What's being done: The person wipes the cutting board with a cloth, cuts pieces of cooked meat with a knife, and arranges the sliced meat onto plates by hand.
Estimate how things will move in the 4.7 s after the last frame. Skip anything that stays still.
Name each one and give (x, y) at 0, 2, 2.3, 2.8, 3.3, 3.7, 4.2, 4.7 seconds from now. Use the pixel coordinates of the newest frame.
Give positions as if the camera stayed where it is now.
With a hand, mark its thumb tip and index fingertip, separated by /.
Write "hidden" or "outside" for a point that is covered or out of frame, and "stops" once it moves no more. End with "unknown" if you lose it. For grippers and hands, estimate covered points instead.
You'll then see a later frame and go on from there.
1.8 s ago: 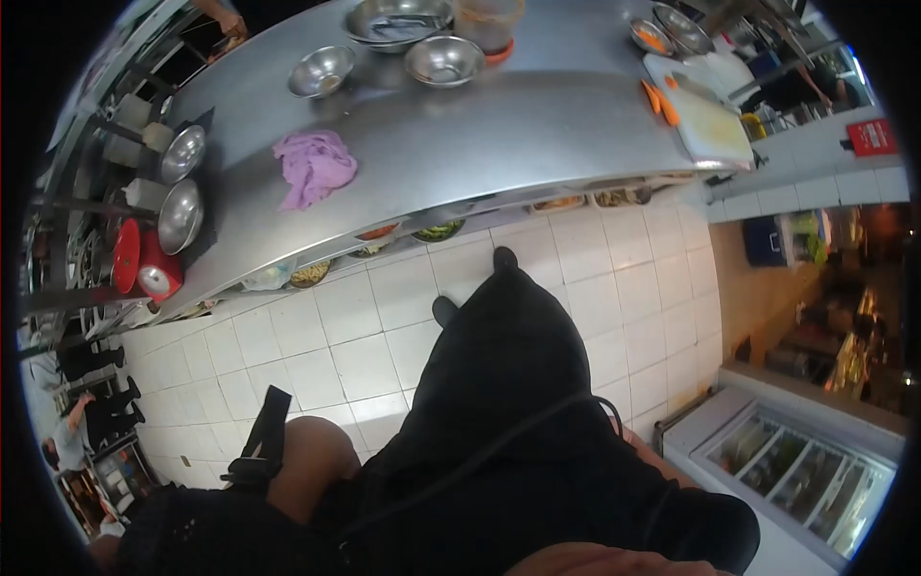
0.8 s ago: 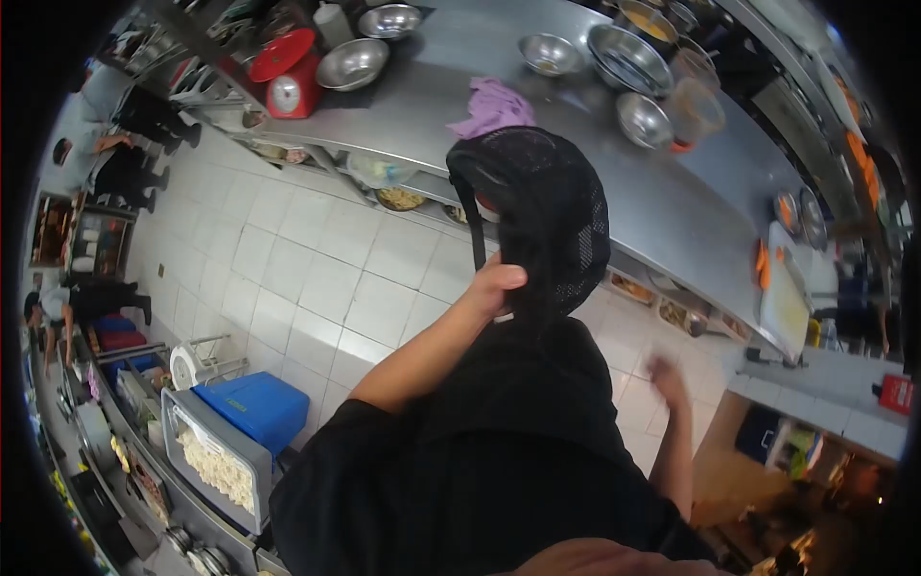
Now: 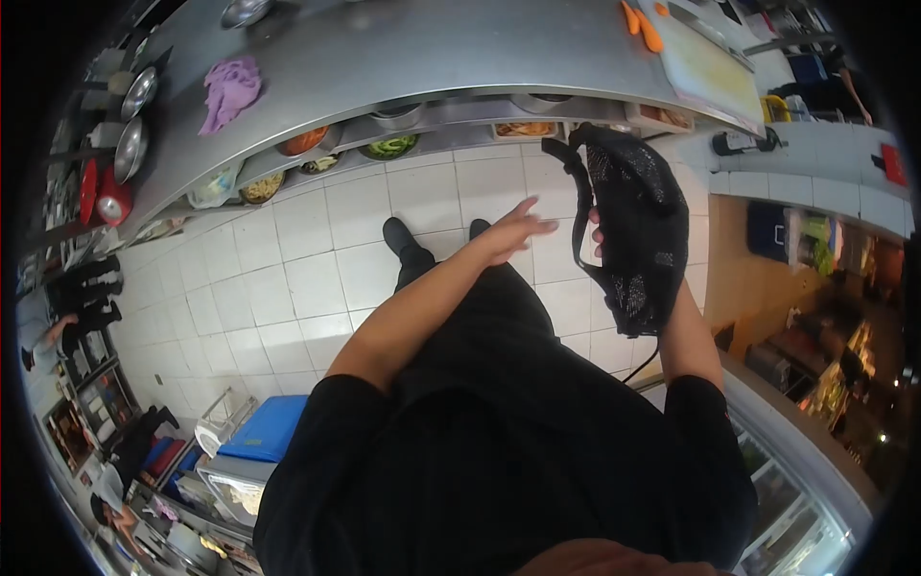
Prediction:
black mesh waist bag: (636, 223) (646, 293) (537, 323) (503, 368) hidden hidden hidden hidden
left hand: (551, 221)/(542, 211) (360, 341)/(358, 333) (334, 356)/(335, 350) (300, 351)/(303, 346) (271, 300)/(274, 295) (271, 219)/(272, 234) (321, 233)/(324, 241) (316, 218)/(317, 221)
right hand: (614, 197)/(596, 196) (644, 264)/(621, 264) (547, 320)/(534, 317) (511, 338)/(502, 338) (470, 270)/(468, 281) (431, 220)/(425, 252) (332, 231)/(334, 260) (331, 220)/(336, 242)

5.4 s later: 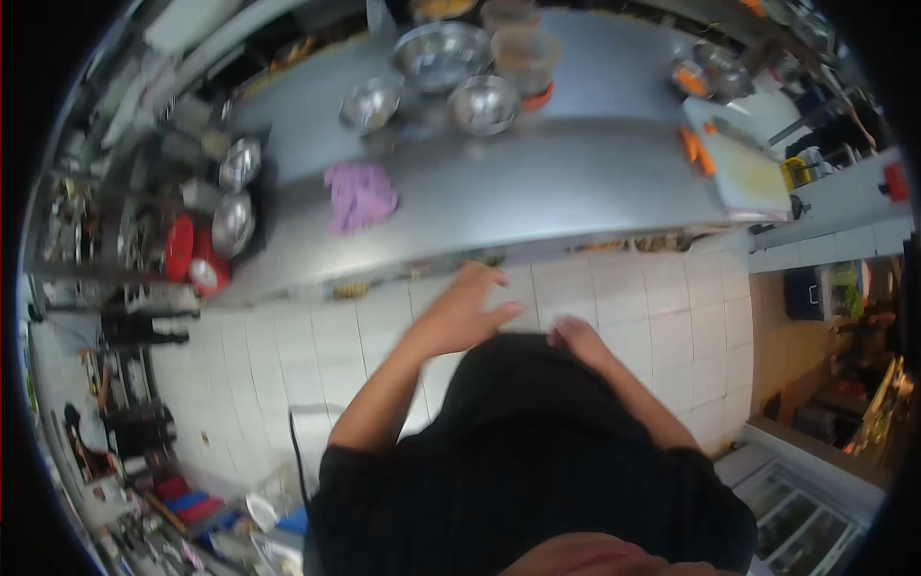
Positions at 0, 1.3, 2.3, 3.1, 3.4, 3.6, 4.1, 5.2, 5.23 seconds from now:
purple cloth: (360, 194) (360, 194) (360, 194) (360, 194) (360, 194) (360, 194) (360, 194) (621, 188) (632, 184)
white square dish: hidden outside outside (662, 130) stops
left hand: (513, 308)/(503, 282) (556, 348)/(531, 326) (489, 367)/(470, 353) (660, 297)/(649, 275) (700, 329)/(679, 319) (712, 310)/(682, 292) (647, 345)/(627, 331) (551, 331)/(543, 326) (561, 323)/(552, 317)
right hand: (555, 325)/(551, 335) (570, 387)/(556, 338) (632, 18)/(633, 9) (765, 156)/(765, 146) (771, 156)/(771, 152) (766, 157)/(765, 151) (692, 151)/(691, 145) (645, 196)/(633, 178) (656, 194)/(644, 176)

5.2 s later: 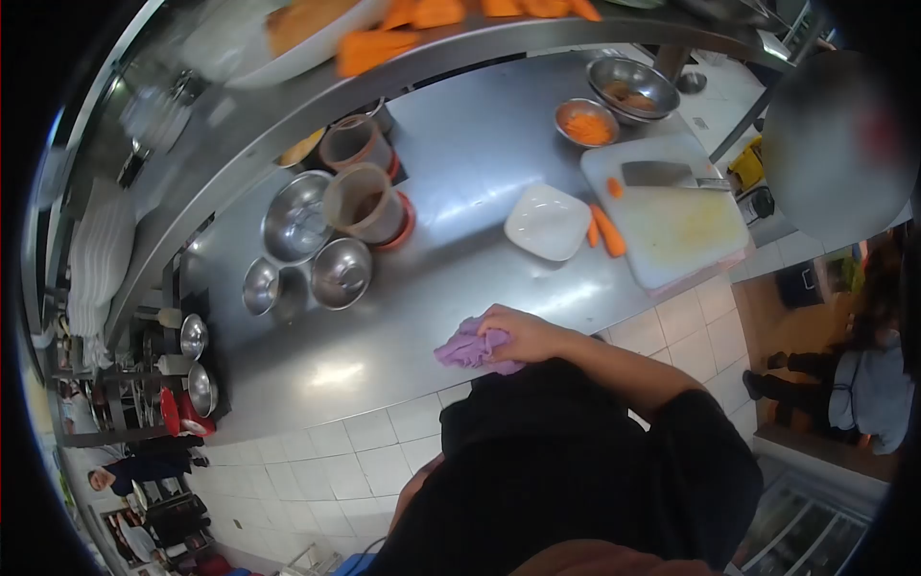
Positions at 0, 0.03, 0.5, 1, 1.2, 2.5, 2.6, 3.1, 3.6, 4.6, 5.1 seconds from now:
purple cloth: (475, 346) (487, 338) (568, 316) (622, 297) (683, 322) (787, 205) (771, 198) (671, 219) (644, 155) (587, 283) (586, 283)
steel cleaver: (656, 174) (656, 174) (656, 174) (656, 174) (642, 171) (780, 195) (788, 222) (758, 185) (774, 139) (672, 185) (673, 184)
left hand: (452, 469)/(451, 459) (461, 460)/(458, 450) (578, 315)/(535, 299) (624, 304)/(621, 284) (685, 330)/(682, 308) (787, 215)/(789, 200) (774, 207)/(774, 192) (686, 224)/(684, 215) (659, 155)/(655, 154) (602, 294)/(587, 277) unknown
right hand: (491, 362)/(477, 340) (504, 356)/(490, 334) (597, 334)/(567, 309) (713, 189)/(713, 172) (701, 185)/(694, 175) (805, 251)/(798, 245) (808, 256)/(801, 251) (792, 228)/(782, 223) (801, 194)/(791, 182) (712, 217)/(711, 200) (714, 217)/(714, 200)

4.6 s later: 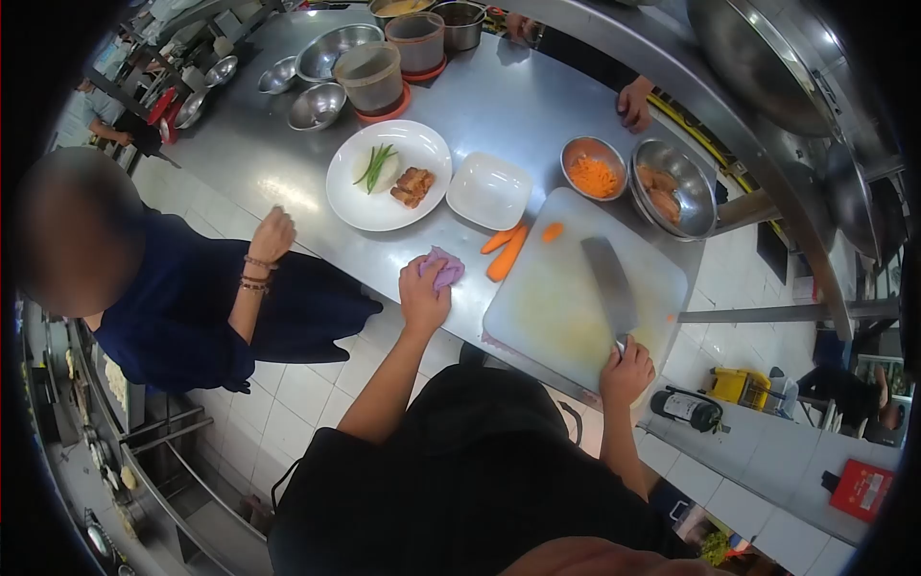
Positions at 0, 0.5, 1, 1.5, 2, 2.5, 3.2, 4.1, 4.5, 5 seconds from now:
steel cleaver: (610, 285) (611, 285) (610, 285) (616, 289) (623, 290) (623, 291) (643, 354) (646, 325) (631, 313) (627, 306)
cooked pork belly piece: hidden hidden hidden hidden hidden hidden (574, 272) (574, 272) (566, 278) (554, 287)
cooked pork belly piece: hidden hidden hidden hidden hidden hidden (687, 205) (639, 252) (604, 273) (587, 276)
right hand: (616, 349)/(631, 336) (617, 351)/(633, 338) (617, 348)/(632, 335) (631, 355)/(644, 339) (638, 362)/(647, 338) (641, 361)/(647, 340) (661, 412)/(668, 401) (656, 396)/(662, 382) (636, 383)/(645, 367) (627, 378)/(639, 362)

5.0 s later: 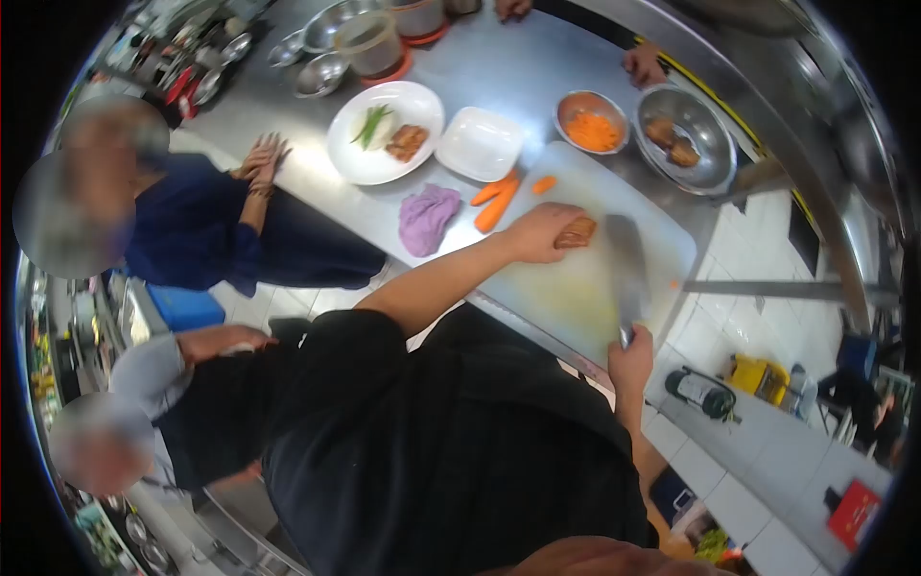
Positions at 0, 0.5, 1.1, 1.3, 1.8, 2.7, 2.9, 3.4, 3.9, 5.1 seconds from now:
steel cleaver: (626, 268) (628, 257) (628, 257) (628, 257) (628, 257) (628, 257) (628, 257) (628, 257) (628, 257) (671, 248)
cooked pork belly piece: (545, 242) (531, 251) (542, 245) (558, 229) (560, 229) (568, 225) (564, 230) (563, 233) (560, 238) (559, 229)
cooked pork belly piece: (576, 230) (569, 228) (554, 239) (568, 217) (568, 214) hidden hidden hidden hidden hidden
cooked pork belly piece: (659, 131) (659, 131) (659, 131) (659, 131) (657, 125) (577, 222) (576, 225) (576, 226) (575, 234) (627, 261)
cooked pork belly piece: (682, 153) (682, 153) (682, 153) (682, 153) (682, 153) (682, 153) (682, 153) (678, 142) (659, 248) (660, 252)
left hand: (563, 248)/(582, 214) (525, 274)/(525, 229) (542, 258)/(543, 221) (549, 242)/(552, 207) (550, 240)/(552, 205) (559, 252)/(559, 209) (557, 250)/(559, 209) (558, 248)/(561, 205) (562, 256)/(567, 212) (612, 280)/(624, 245)
right hand: (619, 344)/(634, 329) (579, 244)/(577, 210) (558, 258)/(554, 222) (589, 231)/(592, 201) (652, 124)/(667, 99) (555, 233)/(586, 206) (646, 187)/(670, 172) (671, 141)/(682, 126) (649, 255)/(672, 230) (650, 329)/(660, 324)

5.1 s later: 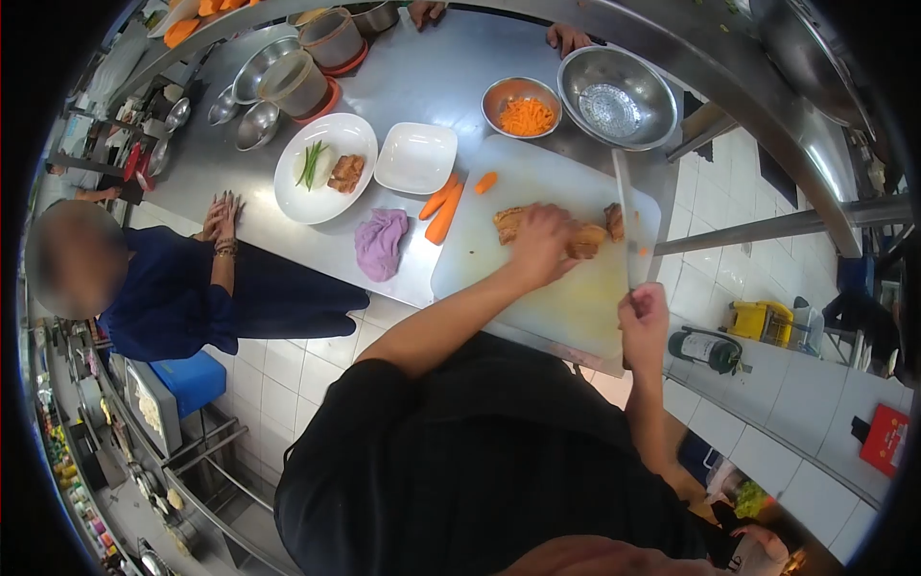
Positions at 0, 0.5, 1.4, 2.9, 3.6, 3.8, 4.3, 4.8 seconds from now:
steel cleaver: (626, 216) (575, 268) (532, 210) (522, 196) (532, 216) (537, 216) (524, 215) (520, 218)
cooked pork belly piece: (511, 223) (521, 228) stops
left hand: (573, 263)/(576, 224) (522, 249)/(515, 208) (519, 259)/(527, 224) (521, 254)/(525, 223) (516, 259)/(515, 223) stops
right hand: (621, 304)/(631, 297) (588, 328)/(590, 315) (550, 276)/(557, 265) (546, 257)/(548, 251) (551, 276)/(559, 266) (555, 277)/(563, 269) (546, 276)/(553, 268) (555, 279)/(557, 267)

